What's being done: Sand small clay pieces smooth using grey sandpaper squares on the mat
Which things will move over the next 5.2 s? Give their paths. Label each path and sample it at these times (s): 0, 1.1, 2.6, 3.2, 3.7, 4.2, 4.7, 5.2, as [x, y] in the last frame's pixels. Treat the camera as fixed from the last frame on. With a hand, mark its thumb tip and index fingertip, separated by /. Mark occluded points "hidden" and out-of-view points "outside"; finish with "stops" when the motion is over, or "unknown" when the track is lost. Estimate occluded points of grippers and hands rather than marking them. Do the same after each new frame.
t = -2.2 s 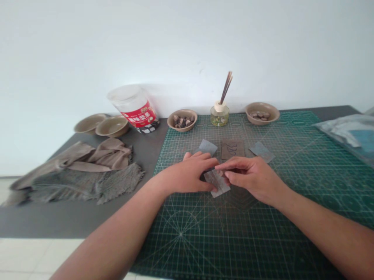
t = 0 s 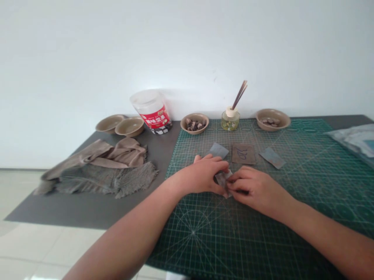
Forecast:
small brown clay piece: [228, 187] [226, 185] [229, 189] [233, 184] [229, 183] [226, 186] [230, 178] [234, 176]

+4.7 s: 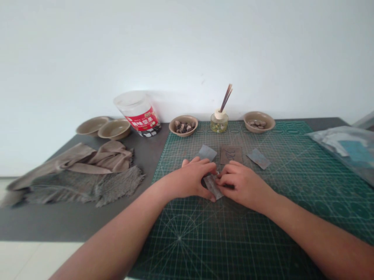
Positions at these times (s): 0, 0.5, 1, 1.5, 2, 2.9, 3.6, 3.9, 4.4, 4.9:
small brown clay piece: [217, 181] [221, 179] [217, 180] [216, 185] [220, 186] [220, 180] [221, 190] [219, 178] [212, 178] [205, 152]
left hand: [216, 203]/[214, 181] [216, 204]/[214, 181] [216, 203]/[214, 181] [218, 199]/[213, 181] [218, 200]/[213, 181] [218, 200]/[214, 180] [218, 200]/[214, 181] [218, 202]/[214, 181] [217, 188]/[217, 175] [209, 155]/[213, 150]
right hand: [219, 190]/[220, 193] [219, 188]/[221, 192] [217, 188]/[218, 189] [219, 192]/[221, 195] [219, 195]/[224, 197] [221, 185]/[221, 188] [222, 197]/[222, 200] [218, 188]/[218, 191] [216, 184]/[218, 184] [215, 193]/[208, 173]

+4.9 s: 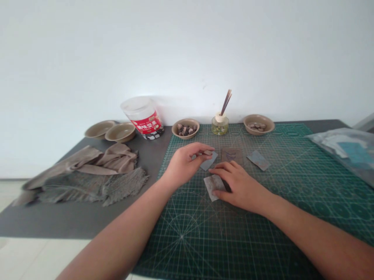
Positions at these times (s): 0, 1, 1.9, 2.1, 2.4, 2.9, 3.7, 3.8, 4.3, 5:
grey sandpaper square: [215, 187] [224, 184] [231, 164] [230, 167] [230, 172] [230, 173] [231, 172] [231, 170] [231, 173] [231, 174]
small brown clay piece: [206, 153] [209, 152] [220, 168] [219, 170] [218, 169] [218, 170] [218, 168] [219, 168] [218, 171] [219, 172]
left hand: [210, 156]/[214, 151] [212, 157]/[211, 153] [225, 178]/[220, 169] [225, 178]/[220, 170] [223, 178]/[221, 170] [224, 180]/[222, 171] [226, 179]/[219, 172] [226, 179]/[220, 171] [225, 181]/[221, 173] [225, 182]/[224, 173]
right hand: [217, 193]/[210, 174] [222, 189]/[224, 189] [225, 172]/[222, 168] [225, 173]/[220, 172] [225, 176]/[217, 172] [226, 178]/[218, 174] [228, 175]/[219, 169] [229, 175]/[219, 169] [227, 176]/[219, 172] [227, 180]/[221, 178]

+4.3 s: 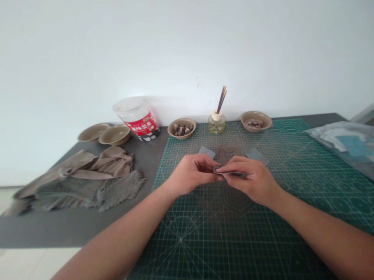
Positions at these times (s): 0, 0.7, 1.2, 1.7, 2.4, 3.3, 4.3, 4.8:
grey sandpaper square: [228, 173] [229, 174] [235, 164] [227, 168] [222, 163] [227, 159] [227, 159] [219, 165]
small brown clay piece: [216, 170] [217, 172] [219, 168] [217, 168] [217, 165] [213, 160] [214, 164] [213, 165]
left hand: [223, 181]/[218, 173] [223, 182]/[222, 173] [222, 178]/[220, 167] [221, 171]/[217, 168] [220, 168]/[214, 168] [217, 165]/[212, 163] [216, 170]/[212, 167] [215, 168]/[210, 170]
right hand: [225, 175]/[217, 172] [225, 180]/[218, 178] [229, 170]/[225, 169] [228, 169]/[217, 161] [225, 170]/[213, 155] [230, 165]/[220, 149] [229, 165]/[220, 150] [227, 170]/[214, 159]

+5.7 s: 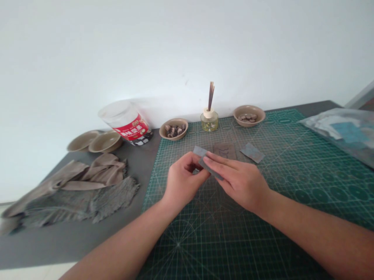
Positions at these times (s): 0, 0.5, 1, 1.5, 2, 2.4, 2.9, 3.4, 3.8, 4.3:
grey sandpaper square: [211, 168] [214, 164] [222, 157] [223, 159] [214, 163] [211, 166] [212, 162] [210, 166] [216, 161] [211, 165]
left hand: [208, 168]/[204, 170] [210, 168]/[204, 172] [211, 166]/[202, 167] [211, 164]/[207, 159] [210, 168]/[205, 171] [210, 167]/[205, 171] [210, 167]/[204, 169] [209, 167]/[203, 170] [210, 166]/[203, 168] [209, 167]/[203, 171]
right hand: [219, 170]/[204, 159] [219, 168]/[204, 157] [223, 159]/[213, 151] [226, 162]/[213, 150] [220, 169]/[205, 157] [220, 172]/[204, 159] [222, 166]/[206, 153] [220, 170]/[204, 156] [221, 165]/[206, 151] [219, 170]/[202, 158]

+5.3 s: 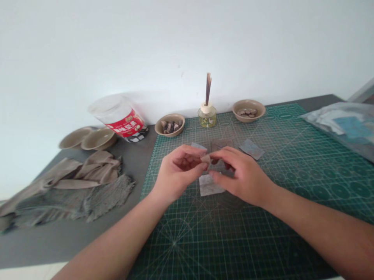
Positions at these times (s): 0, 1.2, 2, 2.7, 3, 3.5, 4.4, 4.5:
small brown clay piece: [206, 159] [213, 167] [213, 169] [211, 165] [212, 168] [210, 179] [209, 184] [213, 186]
left hand: [208, 167]/[204, 157] [214, 174]/[210, 170] [214, 176]/[210, 172] [212, 168]/[207, 165] [208, 173]/[208, 170] [205, 187]/[206, 181] [207, 189]/[202, 183] [208, 189]/[202, 183]
right hand: [212, 174]/[207, 162] [215, 171]/[209, 166] [215, 171]/[210, 167] [213, 175]/[209, 164] [216, 176]/[213, 171] [215, 188]/[212, 186] [213, 190]/[217, 195] [216, 191]/[218, 196]

